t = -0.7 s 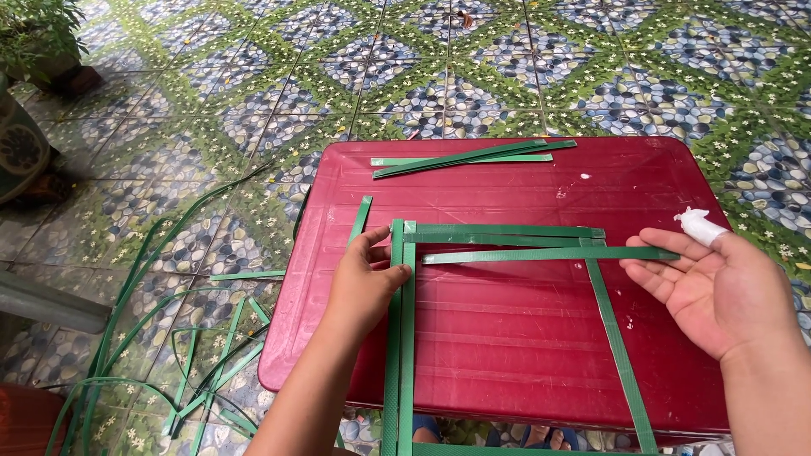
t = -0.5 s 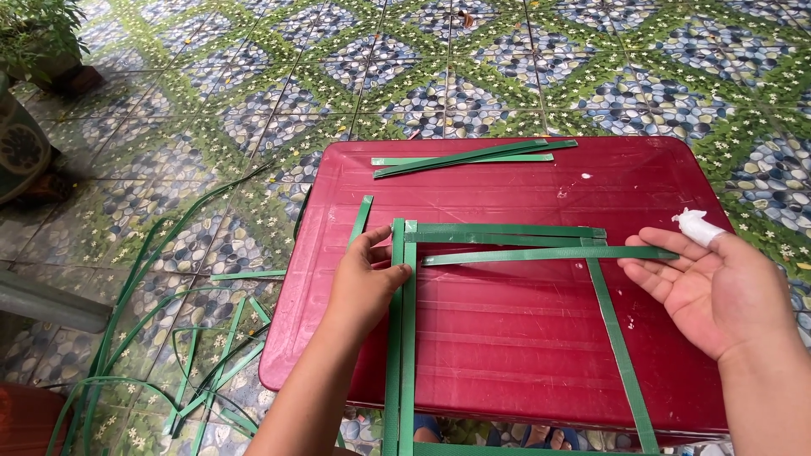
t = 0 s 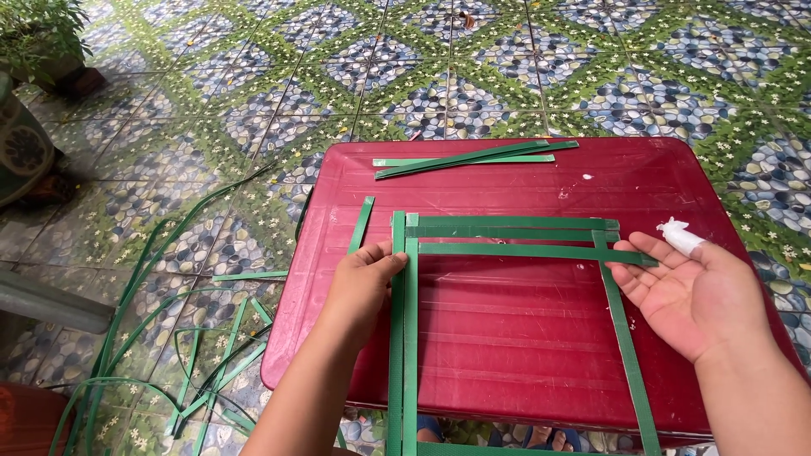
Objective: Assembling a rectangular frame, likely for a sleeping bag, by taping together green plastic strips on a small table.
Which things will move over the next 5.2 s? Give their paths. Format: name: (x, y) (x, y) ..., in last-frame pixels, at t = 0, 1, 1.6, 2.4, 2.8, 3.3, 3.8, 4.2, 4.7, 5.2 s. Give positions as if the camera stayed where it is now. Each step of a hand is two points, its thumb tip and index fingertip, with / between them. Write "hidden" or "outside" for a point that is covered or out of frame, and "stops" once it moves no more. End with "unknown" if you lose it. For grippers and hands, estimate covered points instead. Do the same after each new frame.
green plastic strip with taped end: (532, 251) (520, 253) (517, 255) (571, 245) (531, 240) (529, 241) (514, 245) (511, 253) stops
left hand: (404, 256)/(409, 251) (402, 249)/(403, 251) (401, 246)/(402, 251) (410, 256)/(402, 250) (409, 256)/(406, 246) (408, 255)/(406, 242) (407, 249)/(411, 240) (403, 249)/(407, 242) (405, 253)/(398, 239) (410, 266)/(390, 238)
right hand: (682, 242)/(644, 233) (634, 254)/(628, 235) (625, 255)/(626, 236) (700, 243)/(694, 217) (651, 246)/(647, 225) (656, 246)/(649, 214) (628, 244)/(621, 225) (656, 244)/(640, 241) (647, 241)/(623, 237) (647, 250)/(629, 238)

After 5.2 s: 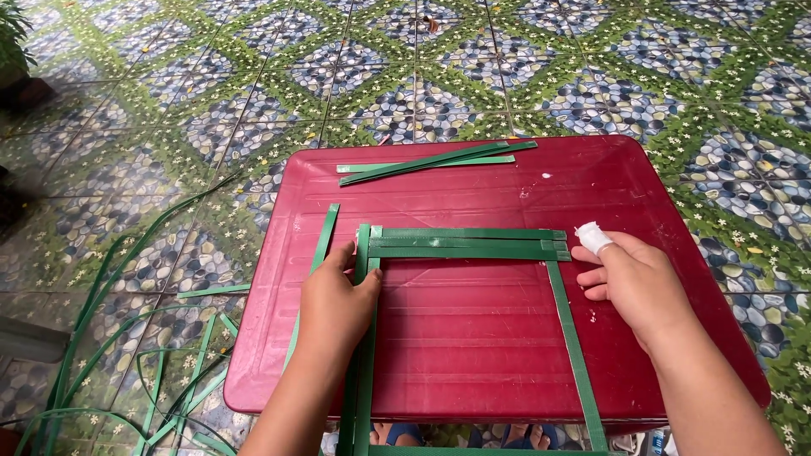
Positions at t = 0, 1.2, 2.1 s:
left hand: (375, 272)/(355, 244) (375, 279)/(358, 250) (314, 290)/(299, 284)
right hand: (601, 244)/(585, 233) (612, 237)/(595, 224) (636, 230)/(611, 211)

